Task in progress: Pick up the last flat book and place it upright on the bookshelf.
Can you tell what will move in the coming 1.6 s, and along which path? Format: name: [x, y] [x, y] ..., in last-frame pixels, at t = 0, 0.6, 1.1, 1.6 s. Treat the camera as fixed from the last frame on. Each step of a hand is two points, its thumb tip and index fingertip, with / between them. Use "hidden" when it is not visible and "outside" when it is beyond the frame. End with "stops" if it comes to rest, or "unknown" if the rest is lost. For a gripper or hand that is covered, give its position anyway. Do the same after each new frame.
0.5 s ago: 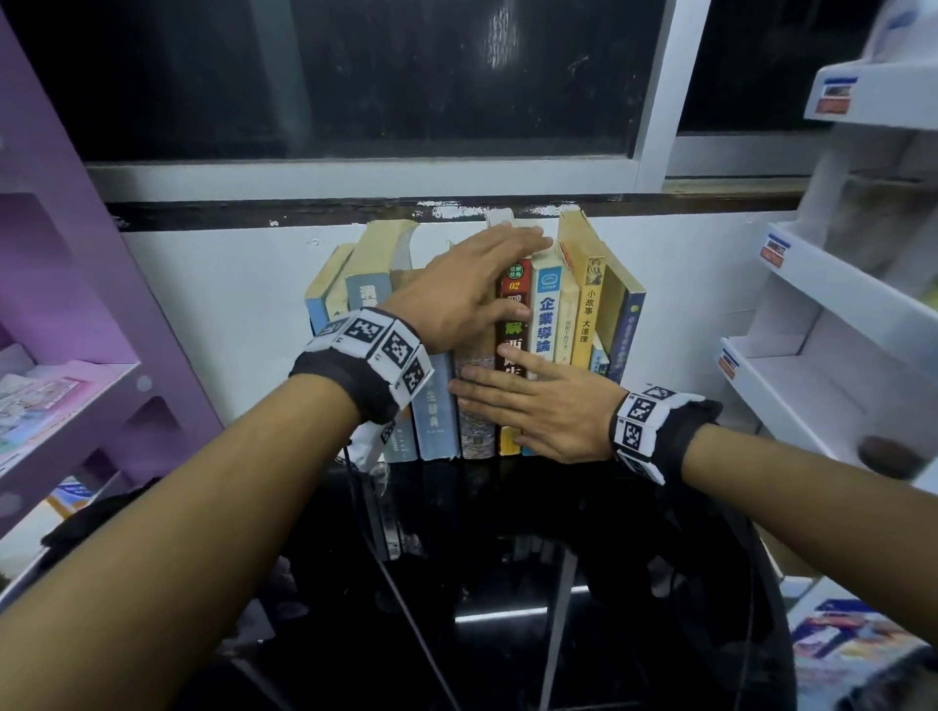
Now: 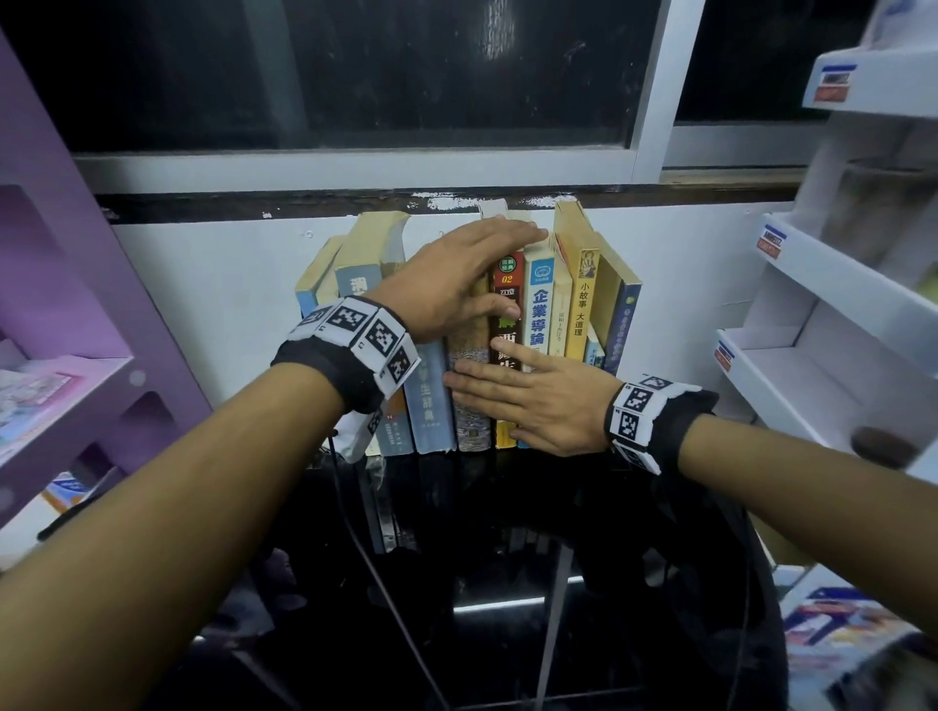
left hand: [517, 302]/[537, 231] [596, 283]/[616, 206] [591, 286]/[616, 206] [587, 291]/[611, 211]
right hand: [505, 429]/[457, 384] [554, 434]/[505, 390] stops

